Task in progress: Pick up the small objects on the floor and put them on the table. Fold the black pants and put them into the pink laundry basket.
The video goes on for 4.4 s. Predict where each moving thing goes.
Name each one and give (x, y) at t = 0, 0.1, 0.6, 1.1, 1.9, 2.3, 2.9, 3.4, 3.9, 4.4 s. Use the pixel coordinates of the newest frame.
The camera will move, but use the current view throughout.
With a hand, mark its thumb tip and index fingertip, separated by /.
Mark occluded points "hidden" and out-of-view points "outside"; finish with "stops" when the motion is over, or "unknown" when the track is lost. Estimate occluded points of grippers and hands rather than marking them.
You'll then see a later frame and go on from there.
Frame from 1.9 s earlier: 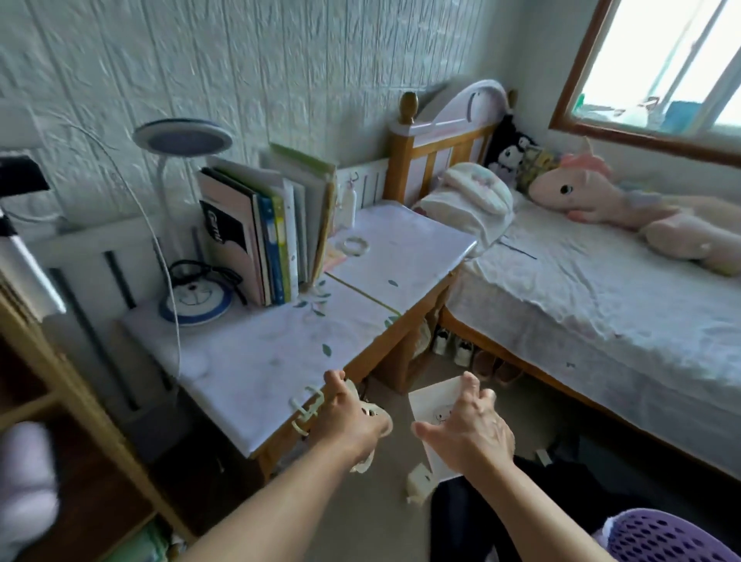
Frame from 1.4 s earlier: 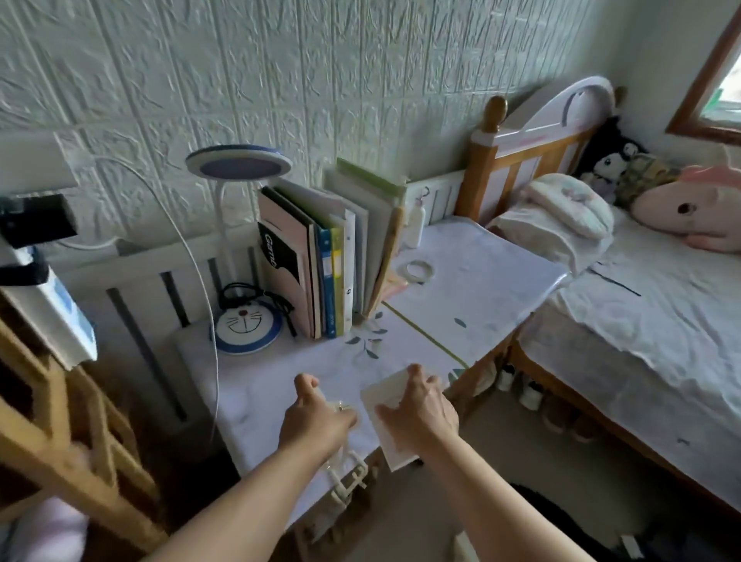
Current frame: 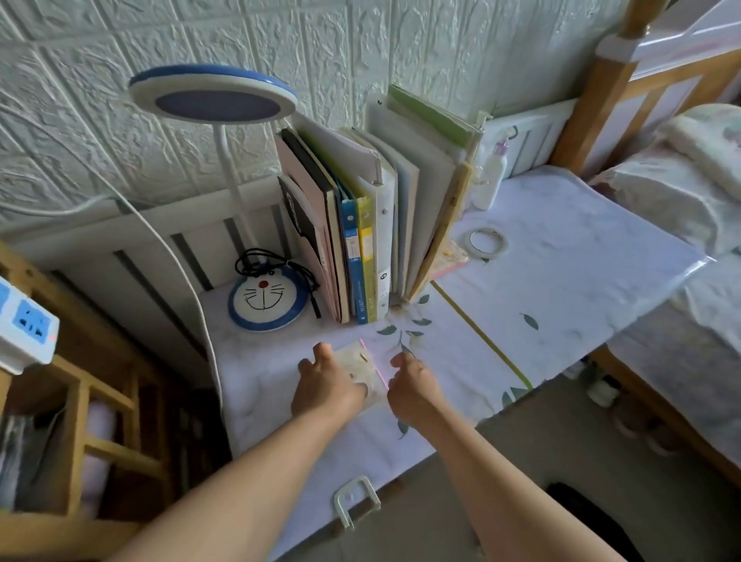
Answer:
small clear plastic bag of items: (357, 369) (360, 369) (347, 406) hidden hidden hidden hidden hidden hidden hidden
dark denim pants: (593, 519) (593, 519) (593, 519) (593, 519) (593, 519) (593, 519) outside outside outside outside
left hand: (359, 380)/(326, 348) (368, 387)/(337, 354) outside/(516, 551) outside outside outside outside outside outside outside
right hand: (403, 380)/(393, 358) (409, 388)/(409, 368) outside outside outside outside outside outside outside outside

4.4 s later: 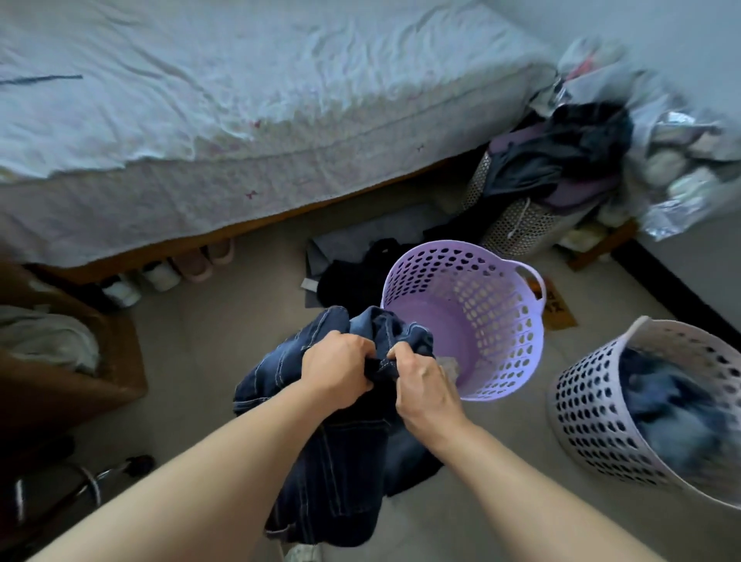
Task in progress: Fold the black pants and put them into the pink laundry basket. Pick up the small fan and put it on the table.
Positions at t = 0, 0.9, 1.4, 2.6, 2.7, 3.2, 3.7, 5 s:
dark denim pants: (347, 429) (578, 395) outside (666, 411) stops
left hand: (371, 371)/(373, 359) outside outside outside outside outside outside (490, 465)/(481, 456)
right hand: (407, 374)/(389, 350) outside unknown

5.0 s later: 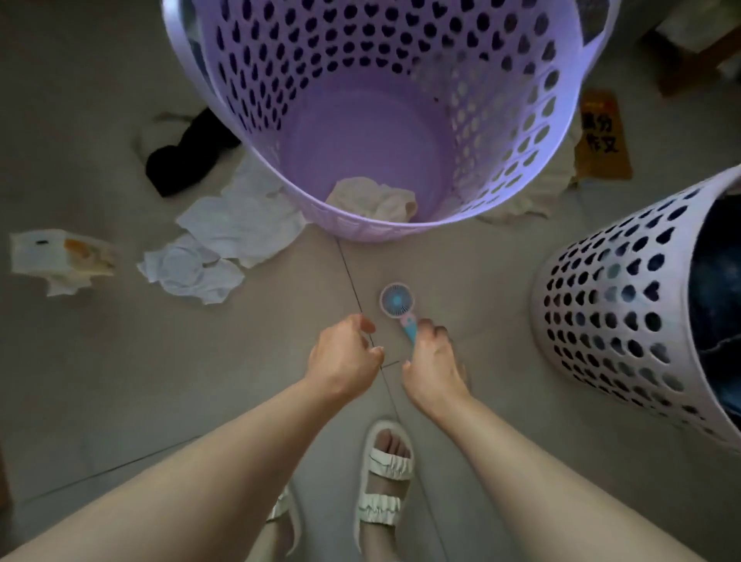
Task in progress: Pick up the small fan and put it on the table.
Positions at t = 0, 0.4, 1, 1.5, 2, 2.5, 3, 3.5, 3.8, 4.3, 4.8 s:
small pink and blue fan: (401, 307) (401, 307) (398, 303) (363, 305) (193, 222) hidden hidden hidden hidden hidden hidden
left hand: (380, 342)/(374, 327) (395, 333)/(376, 307) (395, 321)/(387, 301) (352, 323)/(347, 302) (131, 241)/(152, 223) unknown
right hand: (406, 354)/(422, 320) (415, 338)/(422, 319) (403, 332)/(411, 317) (373, 343)/(380, 319) (218, 293)/(228, 250) unknown

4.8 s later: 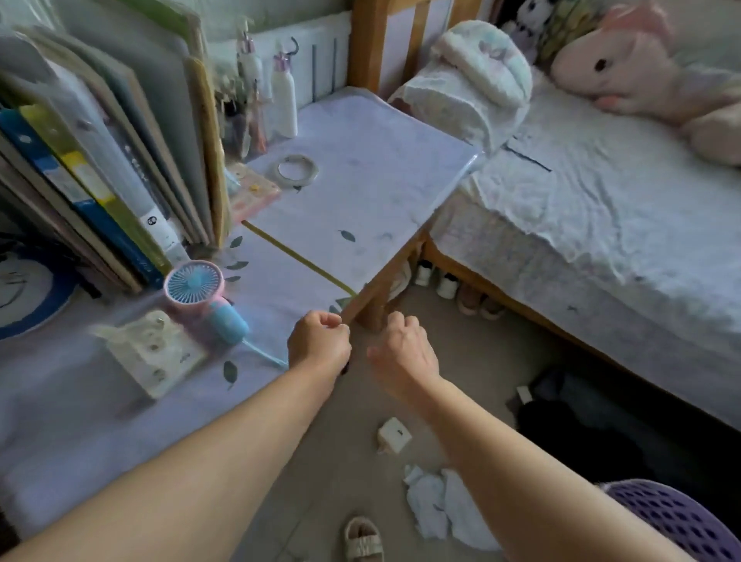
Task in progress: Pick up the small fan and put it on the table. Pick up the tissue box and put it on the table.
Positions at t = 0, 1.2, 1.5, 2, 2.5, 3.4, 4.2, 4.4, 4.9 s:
yellow and white tissue pack: (394, 436) (394, 436) (394, 436) (390, 433) (420, 409) (441, 283) (271, 247) (266, 238) (271, 264)
left hand: (339, 324)/(340, 318) (405, 432)/(397, 421) (393, 436)/(385, 421) (382, 430)/(385, 425) (410, 402)/(422, 390) (435, 255)/(436, 266) (254, 249)/(218, 262) (262, 252)/(217, 245) (405, 269)/(389, 240)
right hand: (370, 342)/(387, 324) (426, 451)/(434, 437) (407, 451)/(416, 435) (401, 438)/(405, 426) (420, 414)/(432, 406) (455, 244)/(452, 250) (320, 261)/(292, 248) (321, 268)/(292, 246) (418, 300)/(427, 272)

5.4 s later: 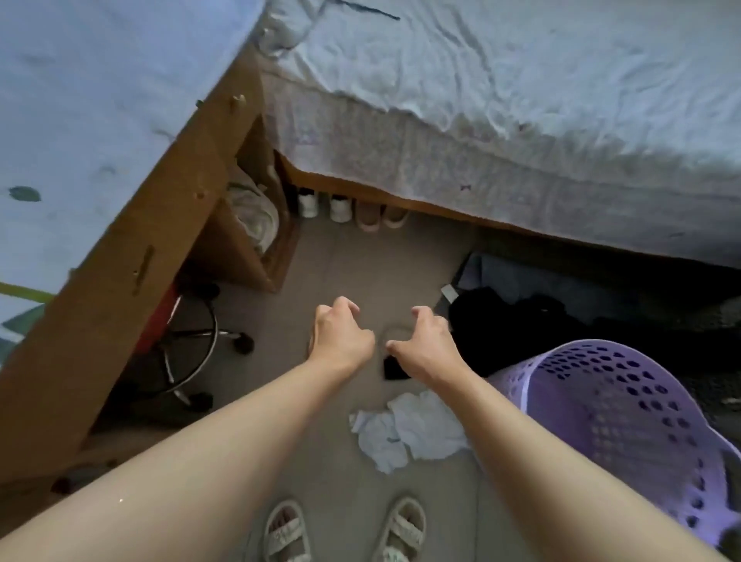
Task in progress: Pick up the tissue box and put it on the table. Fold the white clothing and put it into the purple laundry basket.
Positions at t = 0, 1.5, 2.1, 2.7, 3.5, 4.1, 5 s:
white garment: (411, 429) (411, 429) (417, 424) (420, 421) (410, 397) (427, 363) (653, 380)
left hand: (363, 328)/(355, 308) (397, 431)/(395, 402) (406, 423)/(398, 414) (408, 417)/(414, 400) (422, 393)/(415, 385) (447, 365)/(443, 351) outside
right hand: (388, 341)/(413, 307) (412, 436)/(428, 410) (430, 420)/(430, 411) (437, 420)/(441, 411) (441, 404)/(442, 390) (477, 382)/(480, 363) outside

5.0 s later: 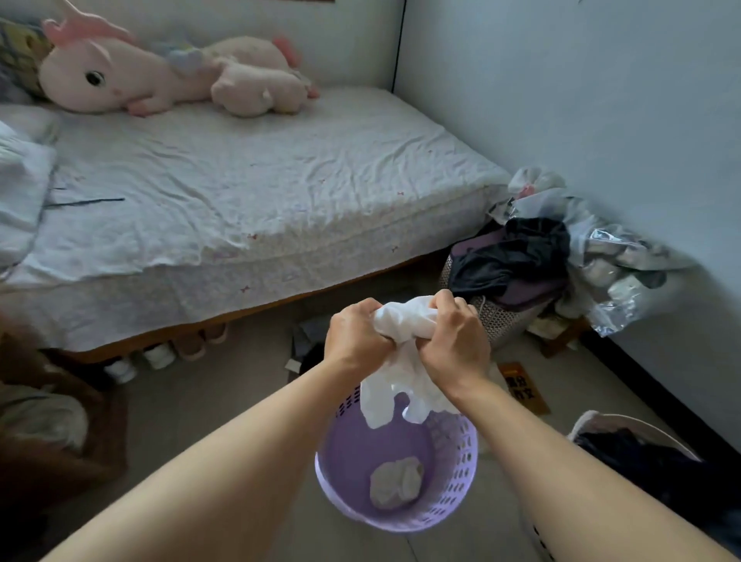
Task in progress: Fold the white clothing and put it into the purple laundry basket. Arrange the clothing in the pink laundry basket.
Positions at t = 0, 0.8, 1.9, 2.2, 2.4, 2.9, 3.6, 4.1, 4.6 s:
dark denim pants: (666, 481) (666, 481) (666, 481) (666, 481) (666, 481) (666, 481) (684, 518) (642, 496) (605, 502)
white garment: (403, 348) (386, 432) (386, 432) (386, 432) (386, 432) (386, 432) hidden hidden hidden
left hand: (391, 339)/(390, 316) (416, 402)/(403, 370) (607, 452)/(593, 424) (730, 490)/(704, 456) outside/(722, 462) (724, 486)/(720, 452) (669, 500)/(675, 469) (623, 487)/(620, 478) (577, 507)/(583, 497)
right hand: (430, 327)/(434, 309) (446, 396)/(451, 372) (653, 468)/(670, 447) outside outside outside (705, 510)/(700, 488) (649, 508)/(640, 499) (603, 530)/(596, 518)

